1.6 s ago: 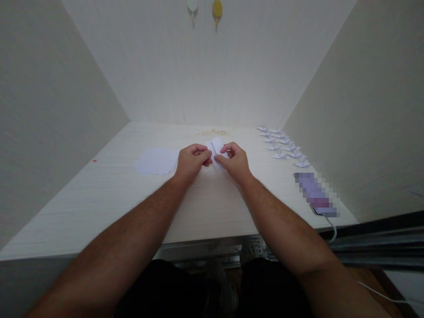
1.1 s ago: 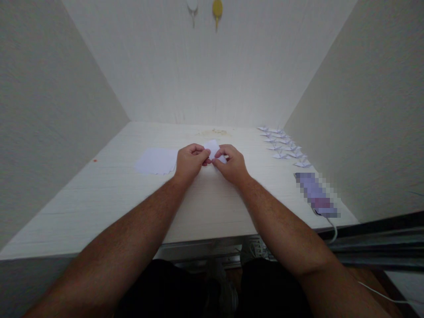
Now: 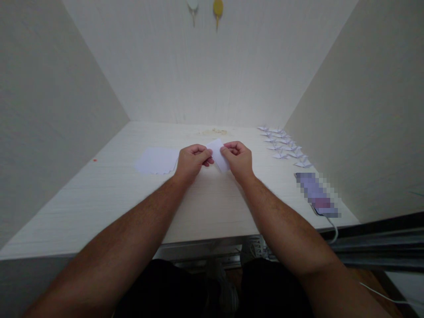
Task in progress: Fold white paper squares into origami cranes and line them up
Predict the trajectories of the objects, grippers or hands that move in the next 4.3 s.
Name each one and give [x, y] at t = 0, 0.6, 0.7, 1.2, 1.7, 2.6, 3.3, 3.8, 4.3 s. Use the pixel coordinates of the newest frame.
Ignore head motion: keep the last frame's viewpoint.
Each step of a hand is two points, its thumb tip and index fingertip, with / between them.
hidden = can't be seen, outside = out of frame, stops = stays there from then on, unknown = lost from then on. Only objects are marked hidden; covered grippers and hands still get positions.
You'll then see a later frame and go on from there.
white paper square: [217, 155] [218, 155] [218, 156] [219, 156] [220, 162] [216, 162] [220, 171] [223, 179] [220, 173]
left hand: [213, 151]/[210, 155] [214, 151]/[211, 155] [214, 151]/[211, 155] [214, 151]/[211, 154] [214, 155]/[211, 159] [210, 155]/[208, 158] [213, 165]/[211, 168] [215, 173]/[213, 175] unknown
right hand: [221, 148]/[224, 148] [221, 147]/[225, 148] [221, 147]/[225, 148] [220, 147]/[225, 148] [219, 150]/[222, 153] [217, 154]/[221, 161] [224, 168]/[225, 172] [227, 175]/[227, 180] [226, 175]/[227, 179]

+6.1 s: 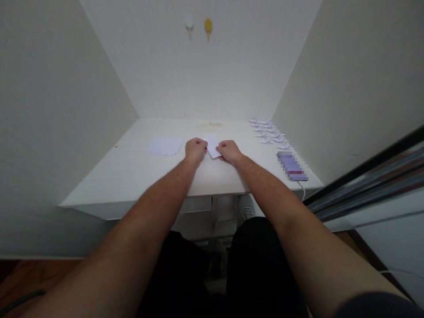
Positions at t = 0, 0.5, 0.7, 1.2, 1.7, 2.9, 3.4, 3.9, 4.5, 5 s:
white paper square: [213, 147] [214, 149] [214, 152] [217, 155] [218, 147] [211, 147] [210, 148] [212, 153] [208, 147] [212, 154]
right hand: [215, 148]/[217, 151] [218, 150]/[220, 155] [215, 149]/[218, 154] [220, 146]/[221, 151] [217, 136]/[218, 142] [213, 144]/[219, 152] [212, 147]/[217, 151] [213, 149]/[216, 151] [219, 144]/[221, 147] [214, 150]/[216, 152]

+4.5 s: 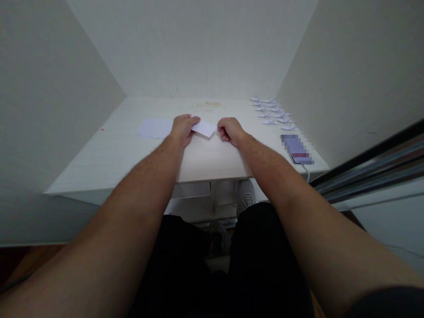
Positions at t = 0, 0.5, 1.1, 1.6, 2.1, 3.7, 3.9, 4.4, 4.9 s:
white paper square: [204, 128] [209, 136] [209, 133] [211, 136] [211, 135] [206, 133] [206, 132] [205, 129] [197, 119]
left hand: [201, 120]/[196, 120] [210, 132]/[209, 129] [201, 118]/[198, 119] [210, 128]/[204, 125] [209, 127]/[206, 126] [203, 123]/[202, 124] [203, 123]/[202, 123] [204, 123]/[203, 123] [196, 117]/[196, 116]
right hand: [216, 125]/[218, 128] [211, 132]/[213, 134] [213, 130]/[216, 131] [211, 129]/[214, 132] [213, 130]/[214, 131] [213, 134]/[211, 130] [212, 135]/[210, 130] [210, 133]/[212, 131] [199, 116]/[205, 117]

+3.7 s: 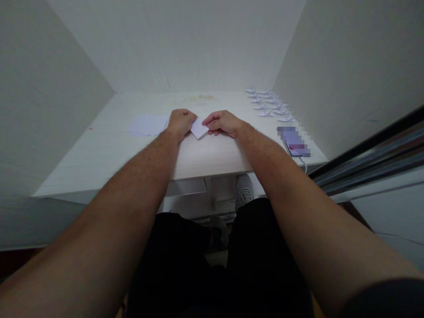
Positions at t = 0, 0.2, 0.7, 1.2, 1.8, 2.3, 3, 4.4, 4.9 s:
white paper square: [199, 128] [199, 127] [198, 124] [189, 114] [196, 119] [196, 120] [197, 120] [192, 113] [190, 114]
left hand: [197, 118]/[195, 119] [196, 118]/[195, 118] [197, 118]/[196, 118] [188, 112]/[188, 111] [193, 116]/[192, 115] [193, 117]/[192, 117] [193, 118]/[192, 117] [187, 109]/[187, 111] [185, 111]/[185, 112]
right hand: [207, 129]/[204, 125] [206, 130]/[203, 125] [203, 128]/[205, 126] [191, 111]/[197, 111] [196, 114]/[200, 115] [196, 114]/[199, 115] [196, 114]/[199, 115] [194, 102]/[198, 111] [193, 108]/[200, 117]

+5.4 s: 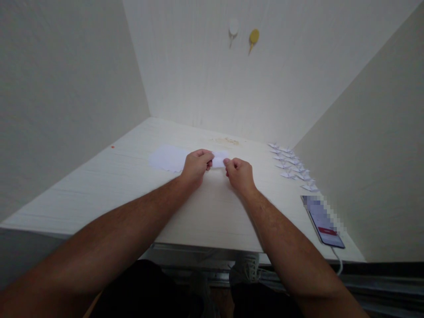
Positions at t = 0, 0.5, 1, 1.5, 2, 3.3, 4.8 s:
white paper square: [219, 160] [218, 167] [216, 174] [215, 172] [214, 172] [216, 175] [219, 172]
left hand: [214, 156]/[212, 158] [218, 164]/[218, 162] [220, 165]/[219, 167] [218, 162]/[217, 164] [220, 165]/[218, 164] [222, 164]/[217, 168] [223, 161]/[220, 167]
right hand: [224, 159]/[227, 171] [225, 164]/[226, 171] [220, 169]/[224, 179] [217, 166]/[226, 176] [216, 163]/[221, 174] [216, 169]/[227, 178] [221, 165]/[228, 175]

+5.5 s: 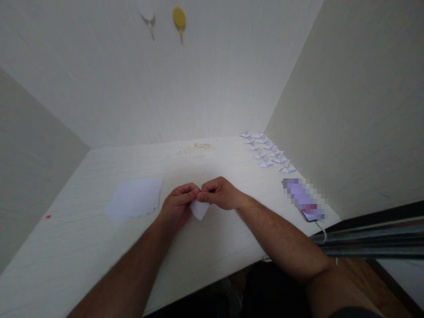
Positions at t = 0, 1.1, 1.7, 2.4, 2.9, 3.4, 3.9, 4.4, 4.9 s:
white paper square: [199, 206] [194, 194] [198, 193] [194, 186] [195, 185] [197, 187] [199, 180] stops
left hand: [200, 191]/[197, 196] [187, 184]/[191, 183] [193, 187]/[193, 182] [189, 182]/[186, 182] [191, 184]/[188, 182] [194, 185]/[189, 183] [204, 189]/[197, 183] [205, 190]/[192, 179] [206, 193]/[194, 177]
right hand: [195, 198]/[209, 201] [199, 185]/[207, 193] [200, 181]/[207, 190] [198, 188]/[196, 179] [202, 180]/[203, 181] [203, 181]/[204, 184] [202, 183]/[208, 185] [199, 185]/[207, 187] [199, 187]/[207, 188]

